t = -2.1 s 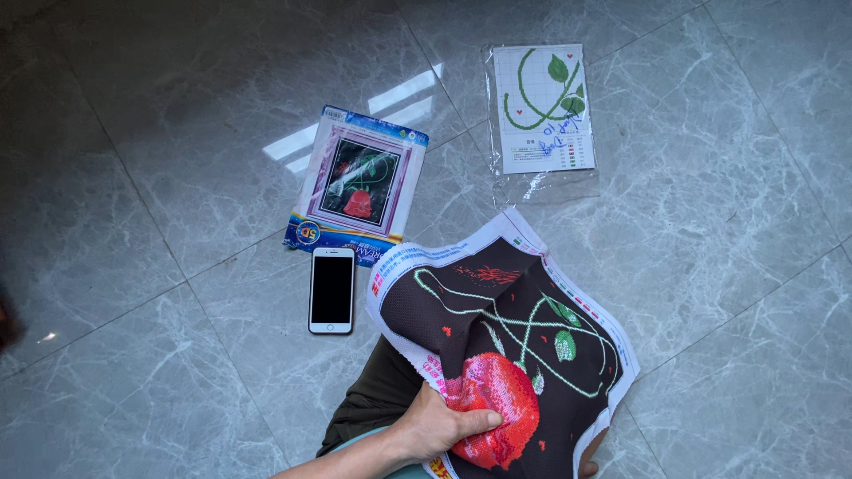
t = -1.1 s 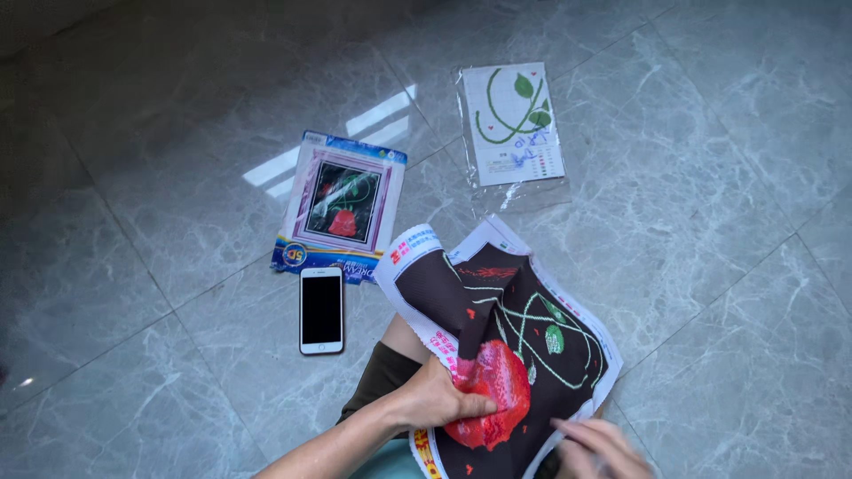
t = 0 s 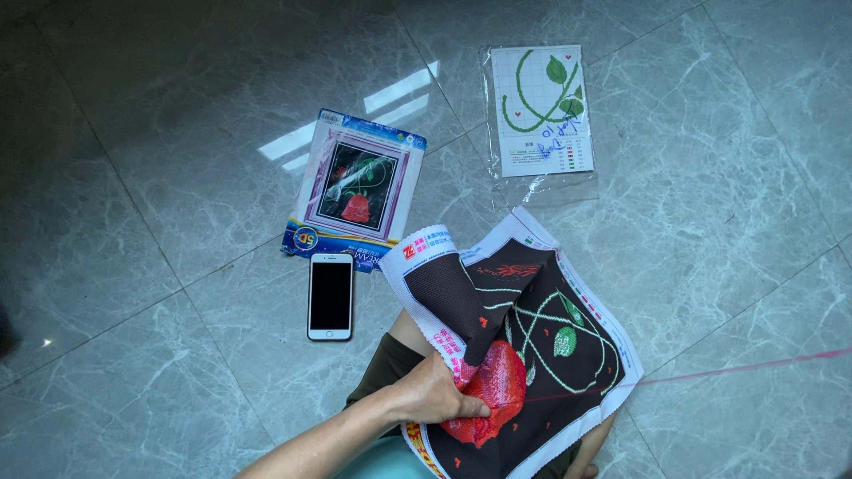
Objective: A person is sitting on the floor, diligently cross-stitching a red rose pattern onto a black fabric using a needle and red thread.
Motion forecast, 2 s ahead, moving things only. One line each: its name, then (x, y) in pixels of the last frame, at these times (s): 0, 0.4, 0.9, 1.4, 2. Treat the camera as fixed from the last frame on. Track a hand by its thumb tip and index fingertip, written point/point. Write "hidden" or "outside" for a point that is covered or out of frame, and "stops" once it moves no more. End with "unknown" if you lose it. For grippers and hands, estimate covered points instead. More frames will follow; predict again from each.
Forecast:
needle with red thread: (745, 367) (698, 378) (506, 429) (502, 427) (498, 427)
left hand: (495, 409)/(485, 332) (496, 412)/(490, 361) (499, 425)/(489, 387) (497, 429)/(486, 406) (491, 428)/(482, 397)
right hand: outside/(831, 389) (750, 417)/(735, 405) (507, 451)/(498, 433) stops

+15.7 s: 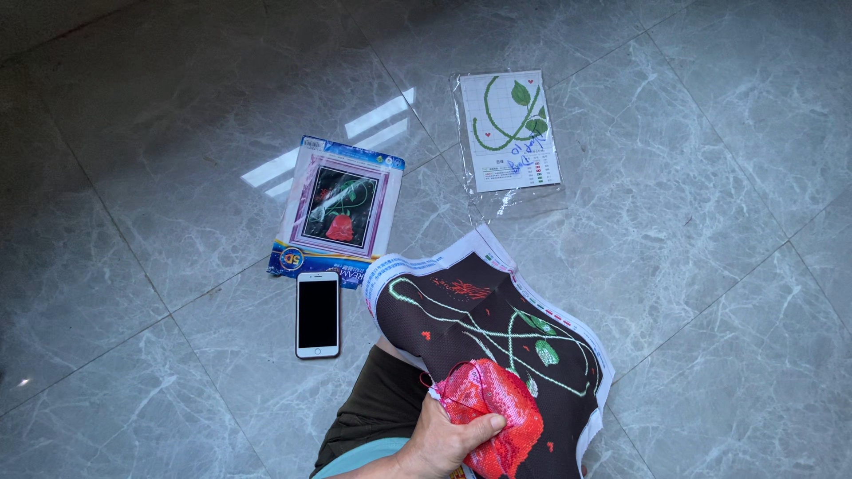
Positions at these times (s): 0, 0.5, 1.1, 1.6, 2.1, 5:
needle with red thread: hidden hidden (519, 398) (550, 397) (558, 388) (502, 359)
left hand: (504, 417)/(499, 396) (503, 415)/(496, 394) (505, 407)/(504, 362) (494, 422)/(500, 365) (503, 415)/(505, 375) outside

